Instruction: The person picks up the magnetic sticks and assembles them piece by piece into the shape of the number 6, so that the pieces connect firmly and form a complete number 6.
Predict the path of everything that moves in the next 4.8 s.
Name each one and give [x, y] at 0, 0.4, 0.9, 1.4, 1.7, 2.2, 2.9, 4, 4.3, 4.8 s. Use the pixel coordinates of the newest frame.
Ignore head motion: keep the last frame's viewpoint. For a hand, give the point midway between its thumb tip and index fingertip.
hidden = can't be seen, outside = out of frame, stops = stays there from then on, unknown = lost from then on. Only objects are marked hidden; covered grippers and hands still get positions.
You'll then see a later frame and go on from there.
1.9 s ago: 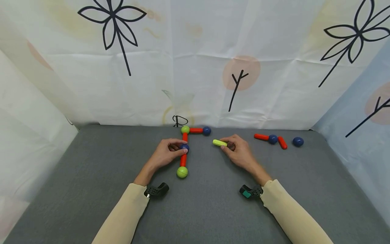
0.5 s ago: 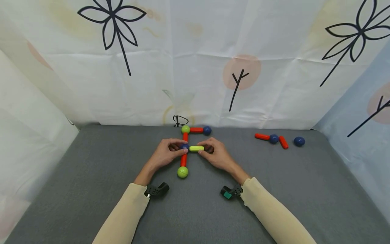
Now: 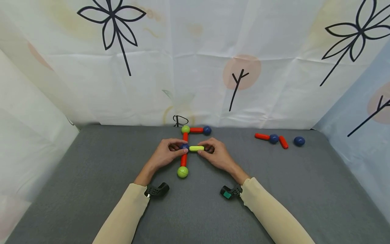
left hand: [186, 148] [186, 148] [186, 148] [186, 147] [185, 147] [181, 161] [183, 173] unknown
right hand: [197, 149] [197, 150] [197, 150] [197, 150] [197, 150] [197, 150] [197, 150] [197, 149] [198, 148] [213, 142]

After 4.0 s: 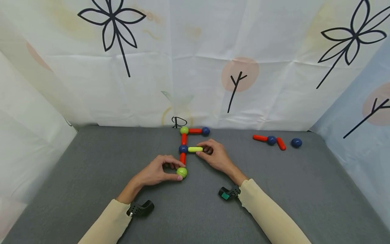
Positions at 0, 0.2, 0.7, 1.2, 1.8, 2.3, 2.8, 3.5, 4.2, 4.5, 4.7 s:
red magnetic stick: [281, 144] [281, 144] [281, 144] [281, 144] hidden hidden [282, 143] [284, 142] [255, 140] [230, 150] [218, 157]
right hand: [196, 150] [196, 150] [211, 143] [244, 137] [262, 133] [277, 135] [283, 143] [286, 143] [256, 142] [231, 153] [217, 160]

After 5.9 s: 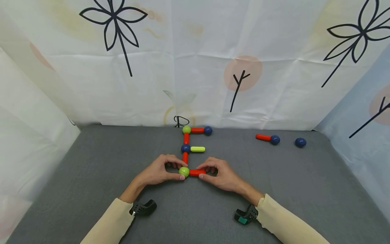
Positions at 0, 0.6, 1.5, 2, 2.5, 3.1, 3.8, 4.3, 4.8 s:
left hand: [184, 174] [185, 174] [185, 173] [182, 158] [187, 147] stops
right hand: [197, 174] [197, 174] [197, 174] [197, 174] [197, 174] [197, 174] [197, 174] [197, 174] [207, 163]

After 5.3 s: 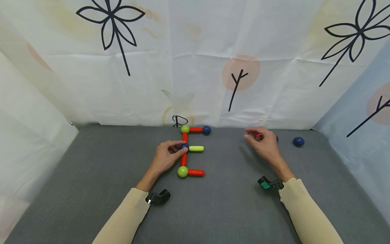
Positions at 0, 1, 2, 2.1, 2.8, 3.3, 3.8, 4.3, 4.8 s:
blue magnetic ball: [275, 139] [272, 141] [272, 140] [271, 141] [275, 142] [273, 141] [269, 141] [268, 140] [262, 137]
right hand: [245, 134] [266, 139] [266, 139] [265, 140] [266, 142] [265, 142] [265, 141] [266, 141] [260, 138]

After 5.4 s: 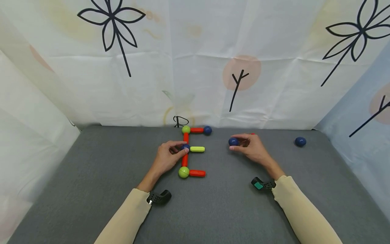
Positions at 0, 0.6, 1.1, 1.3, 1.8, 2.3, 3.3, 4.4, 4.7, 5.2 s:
blue magnetic ball: [234, 142] [213, 146] [210, 148] stops
right hand: [230, 143] [210, 149] [207, 150] [207, 151] [206, 151] [206, 151] [237, 130] [250, 137] [250, 138] [246, 133]

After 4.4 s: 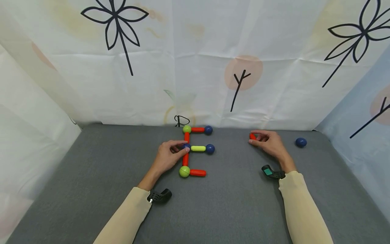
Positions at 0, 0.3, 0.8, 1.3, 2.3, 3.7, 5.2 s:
red magnetic stick: [254, 138] [254, 138] [249, 137] [240, 137] [222, 155] [211, 161] [210, 162]
right hand: [250, 138] [250, 138] [247, 133] [238, 134] [220, 153] [208, 159] [208, 161]

